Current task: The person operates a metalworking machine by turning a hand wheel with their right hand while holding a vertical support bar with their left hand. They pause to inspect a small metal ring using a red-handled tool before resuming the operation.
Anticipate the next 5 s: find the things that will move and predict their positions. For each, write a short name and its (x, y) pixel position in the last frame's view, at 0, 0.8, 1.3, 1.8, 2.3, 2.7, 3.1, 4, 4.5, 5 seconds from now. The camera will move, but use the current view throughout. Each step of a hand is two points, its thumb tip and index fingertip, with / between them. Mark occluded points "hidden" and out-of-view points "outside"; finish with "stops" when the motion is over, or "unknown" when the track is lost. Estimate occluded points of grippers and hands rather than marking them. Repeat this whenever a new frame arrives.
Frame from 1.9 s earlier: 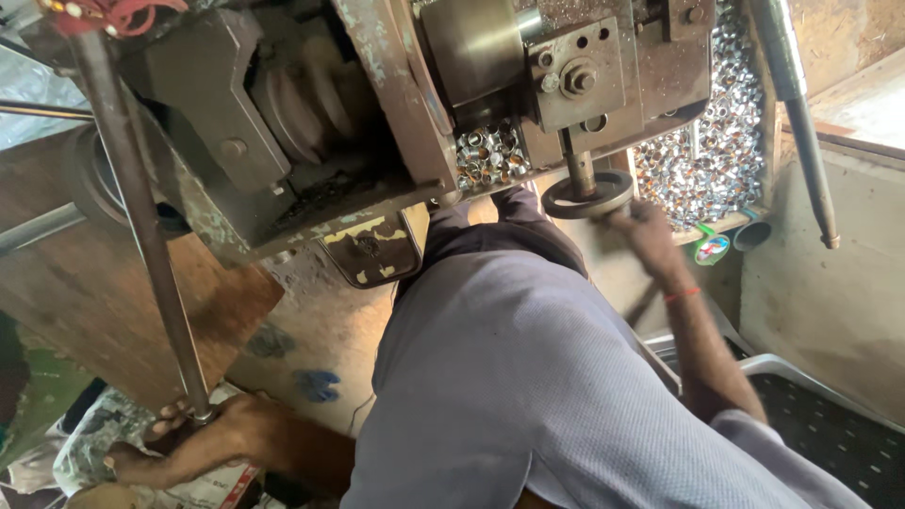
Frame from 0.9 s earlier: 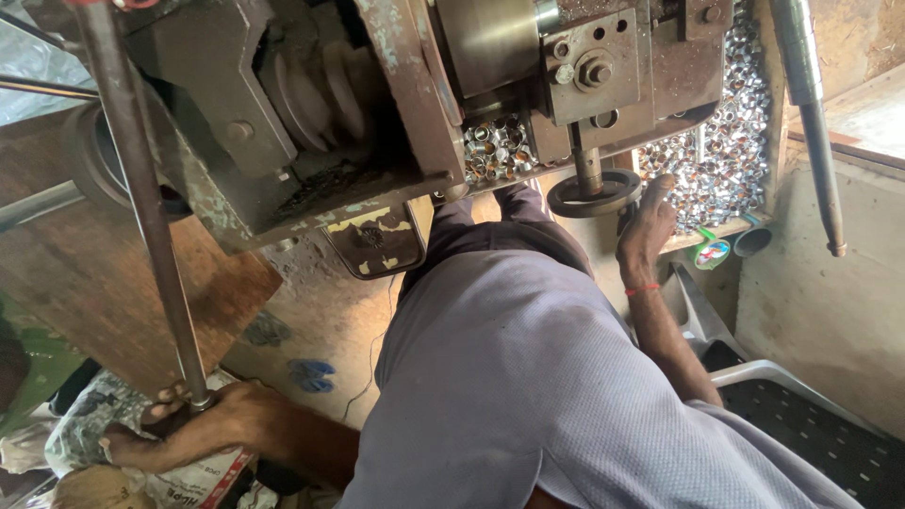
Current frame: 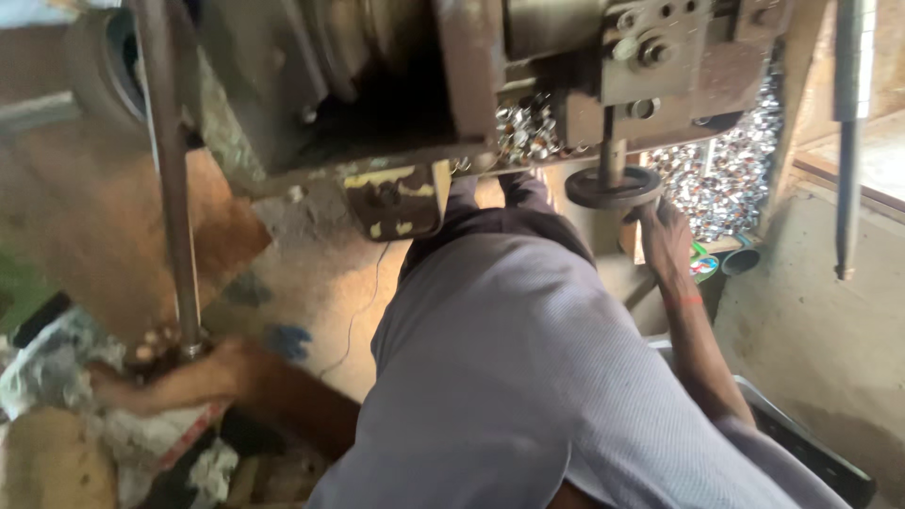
long steel lever bar: (172, 177) (147, 136) (147, 138) (147, 143) (146, 142) (157, 140) (148, 137) (146, 140) (147, 138) (156, 145)
left hand: (100, 388)/(82, 358) (78, 388)/(71, 363) (80, 393)/(68, 364) (80, 392)/(71, 365) (79, 388)/(76, 356) (107, 387)/(98, 352) (82, 389)/(69, 372) (85, 391)/(70, 366) (84, 391)/(71, 362) (122, 390)/(90, 363)
right hand: (634, 214)/(625, 211) (616, 211)/(605, 211) (665, 190)/(625, 207) (692, 181)/(644, 217) (605, 204)/(603, 208) (589, 194)/(590, 188) (607, 212)/(604, 200) (694, 181)/(647, 218) (567, 197)/(573, 202) (592, 199)/(582, 188)

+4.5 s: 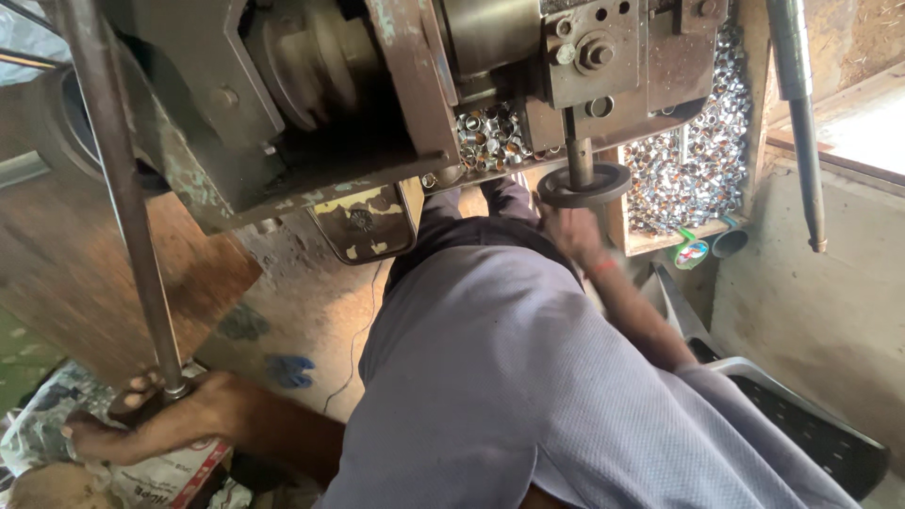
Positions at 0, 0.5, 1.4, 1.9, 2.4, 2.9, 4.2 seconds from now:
long steel lever bar: (126, 191) (134, 198) (125, 196) (127, 200) (162, 190) (144, 193) (132, 198)
left hand: (83, 445)/(69, 418) (119, 440)/(87, 417) (87, 449)/(71, 430) (88, 446)/(75, 429) (162, 399)/(91, 411) (164, 380)/(95, 436) (86, 457)/(75, 430)
right hand: (543, 201)/(550, 205) (567, 200)/(557, 191) (625, 185)/(593, 213) (660, 173)/(615, 210) (587, 195)/(586, 195) (575, 201)/(562, 193) (659, 175)/(620, 212)

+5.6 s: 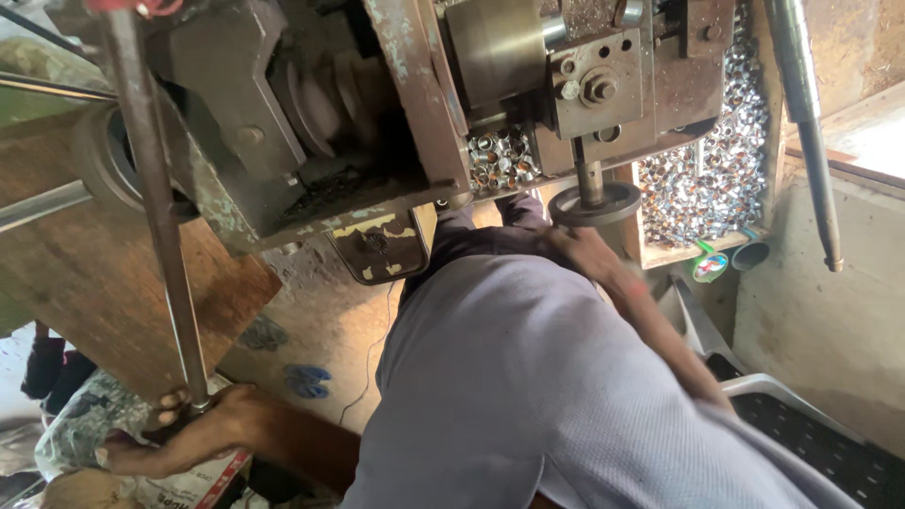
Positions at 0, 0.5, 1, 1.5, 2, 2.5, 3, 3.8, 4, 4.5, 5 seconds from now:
long steel lever bar: (158, 212) (191, 210) (165, 216) (161, 211) (161, 211) (160, 212) (163, 214) (175, 212) (159, 206) stops
left hand: (113, 453)/(108, 434) (138, 437)/(130, 417) (108, 453)/(115, 426) (109, 455)/(112, 428) (117, 448)/(121, 414) (122, 454)/(115, 435) (114, 450)/(111, 426) (127, 450)/(116, 424) (127, 458)/(103, 439) (134, 451)/(133, 415) (113, 449)/(106, 422)
right hand: (563, 226)/(564, 217) (603, 219)/(593, 217) (666, 187)/(634, 227) (562, 218)/(562, 227) (561, 224)/(560, 232) (596, 231)/(592, 217) (637, 199)/(606, 213) (605, 214)/(597, 236) (566, 207)/(575, 215) (584, 211)/(578, 202) (614, 217)/(603, 212)

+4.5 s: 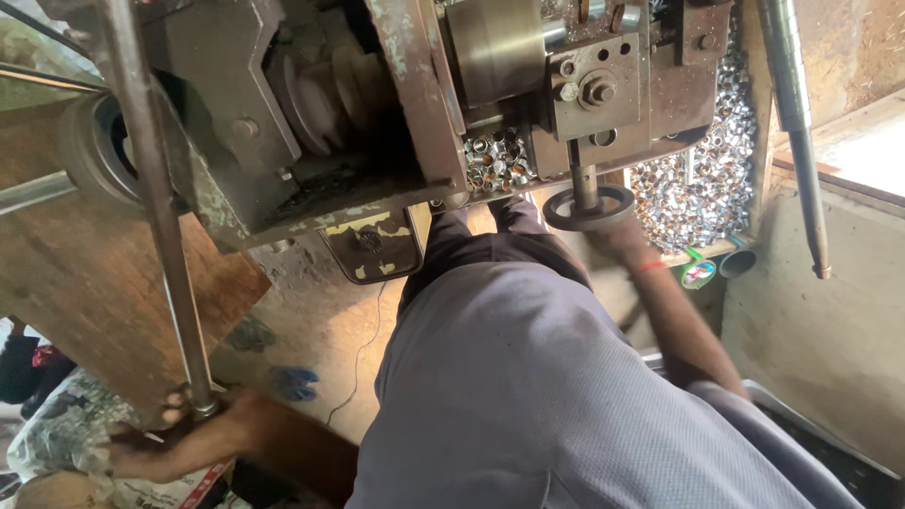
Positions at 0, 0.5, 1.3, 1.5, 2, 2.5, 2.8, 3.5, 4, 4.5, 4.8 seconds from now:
left hand: (119, 458)/(118, 420) (96, 456)/(90, 428) (94, 454)/(96, 423) (99, 454)/(101, 424) (98, 457)/(96, 423) (107, 459)/(107, 426) (96, 453)/(110, 422) (104, 447)/(107, 420) (105, 455)/(110, 426) (99, 451)/(107, 419) (108, 454)/(116, 420)
right hand: (577, 216)/(571, 206) (606, 222)/(595, 216) (664, 191)/(627, 226) (659, 192)/(620, 224) (613, 218)/(606, 232) (578, 214)/(567, 205) (603, 224)/(595, 207) (667, 193)/(628, 224) (624, 206)/(595, 231) (599, 244)/(592, 248) (580, 213)/(574, 207)

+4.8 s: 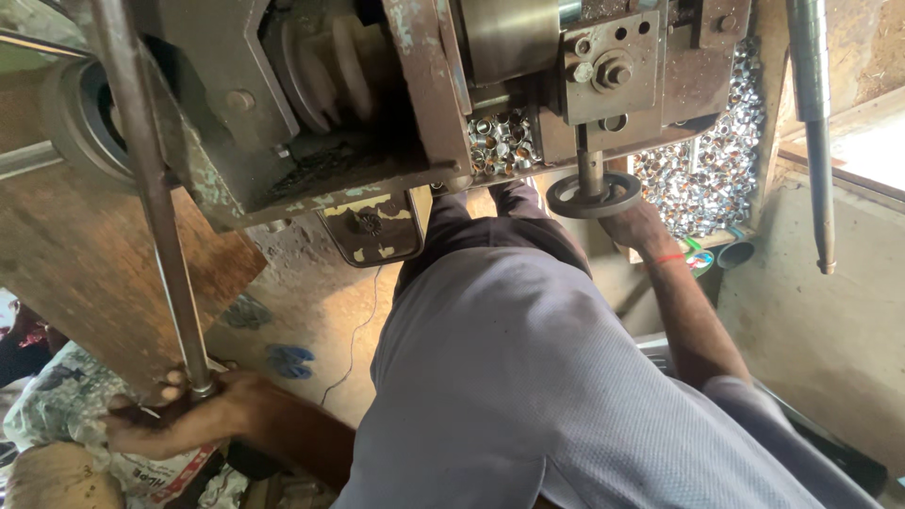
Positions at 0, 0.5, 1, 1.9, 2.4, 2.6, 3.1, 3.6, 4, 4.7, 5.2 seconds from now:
round metal hand wheel: (594, 195) (595, 196) (597, 200) (610, 194) (580, 197) (602, 194) (623, 196) (600, 198) (589, 197) (603, 191) (601, 196)
long steel lever bar: (154, 195) (146, 196) (157, 197) (174, 194) (132, 192) (160, 188) (195, 185) (160, 188) (144, 189) (166, 186) (162, 184)
left hand: (104, 432)/(112, 398) (88, 434)/(97, 402) (95, 431)/(100, 402) (115, 431)/(121, 402) (76, 443)/(65, 407) (97, 429)/(94, 401) (175, 412)/(126, 403) (143, 420)/(89, 413) (110, 420)/(74, 411) (114, 426)/(113, 396) (92, 425)/(98, 393)
right hand: (585, 203)/(579, 198) (591, 202)/(587, 193) (670, 184)/(624, 207) (614, 213)/(620, 222) (566, 204)/(561, 198) (563, 221)/(568, 216) (635, 207)/(616, 206) (675, 177)/(636, 209) (564, 210)/(567, 228) (583, 201)/(581, 193) (574, 208)/(570, 200)

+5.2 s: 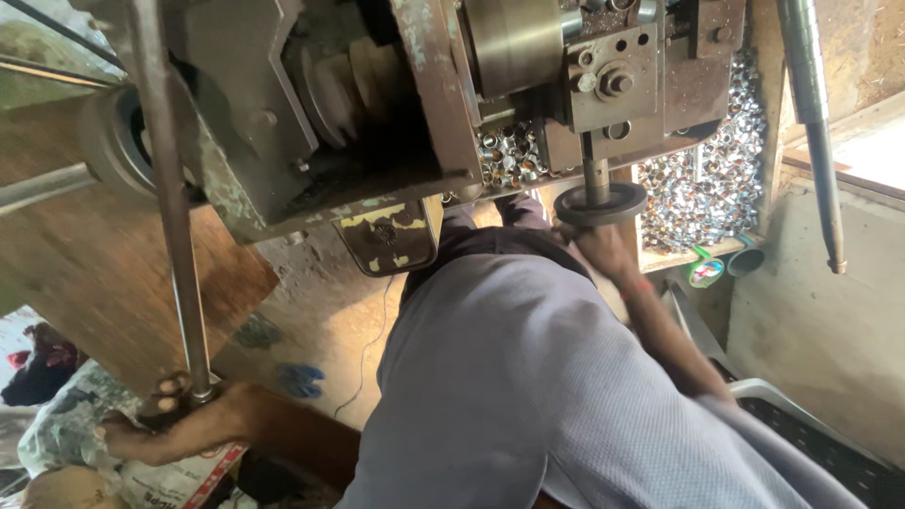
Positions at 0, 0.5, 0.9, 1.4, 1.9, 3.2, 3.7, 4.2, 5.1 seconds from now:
right hand: (573, 214)/(569, 207) (675, 180)/(630, 209) (638, 201)/(607, 224) (604, 233)/(599, 241) (568, 220)/(566, 217) (656, 185)/(626, 222) (615, 221)/(610, 224) (572, 214)/(568, 206) (671, 183)/(623, 212)

